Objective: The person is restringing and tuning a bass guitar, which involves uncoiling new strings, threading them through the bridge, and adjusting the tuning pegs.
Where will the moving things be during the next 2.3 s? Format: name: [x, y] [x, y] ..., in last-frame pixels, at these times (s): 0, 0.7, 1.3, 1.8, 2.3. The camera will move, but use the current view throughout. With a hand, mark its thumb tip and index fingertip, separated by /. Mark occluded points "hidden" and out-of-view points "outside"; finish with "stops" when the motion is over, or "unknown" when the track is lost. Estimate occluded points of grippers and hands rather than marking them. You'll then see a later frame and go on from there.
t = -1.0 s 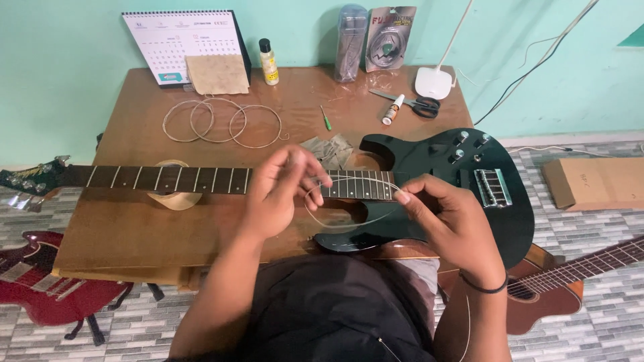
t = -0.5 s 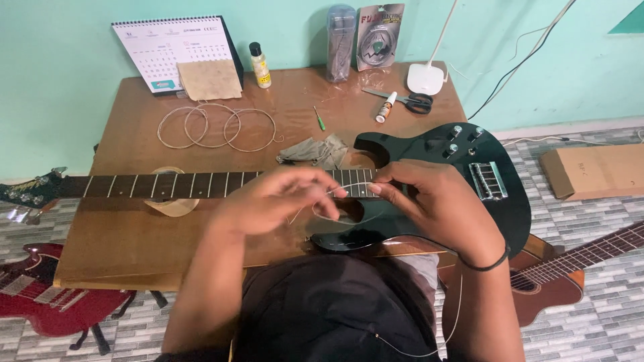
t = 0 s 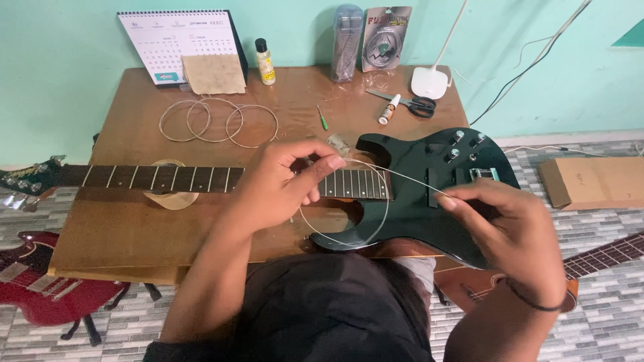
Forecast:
looped metal guitar string: [345, 203] [320, 183] [360, 190] [344, 174] [291, 138]
left hand: [338, 162]/[342, 170] [288, 136]/[302, 147] [327, 150]/[337, 155] [304, 139]/[314, 143] [238, 115]/[245, 130]
right hand: [447, 202]/[441, 200] [544, 184]/[544, 190] [454, 174]/[438, 183] [402, 179]/[396, 215] [473, 213]/[471, 220]

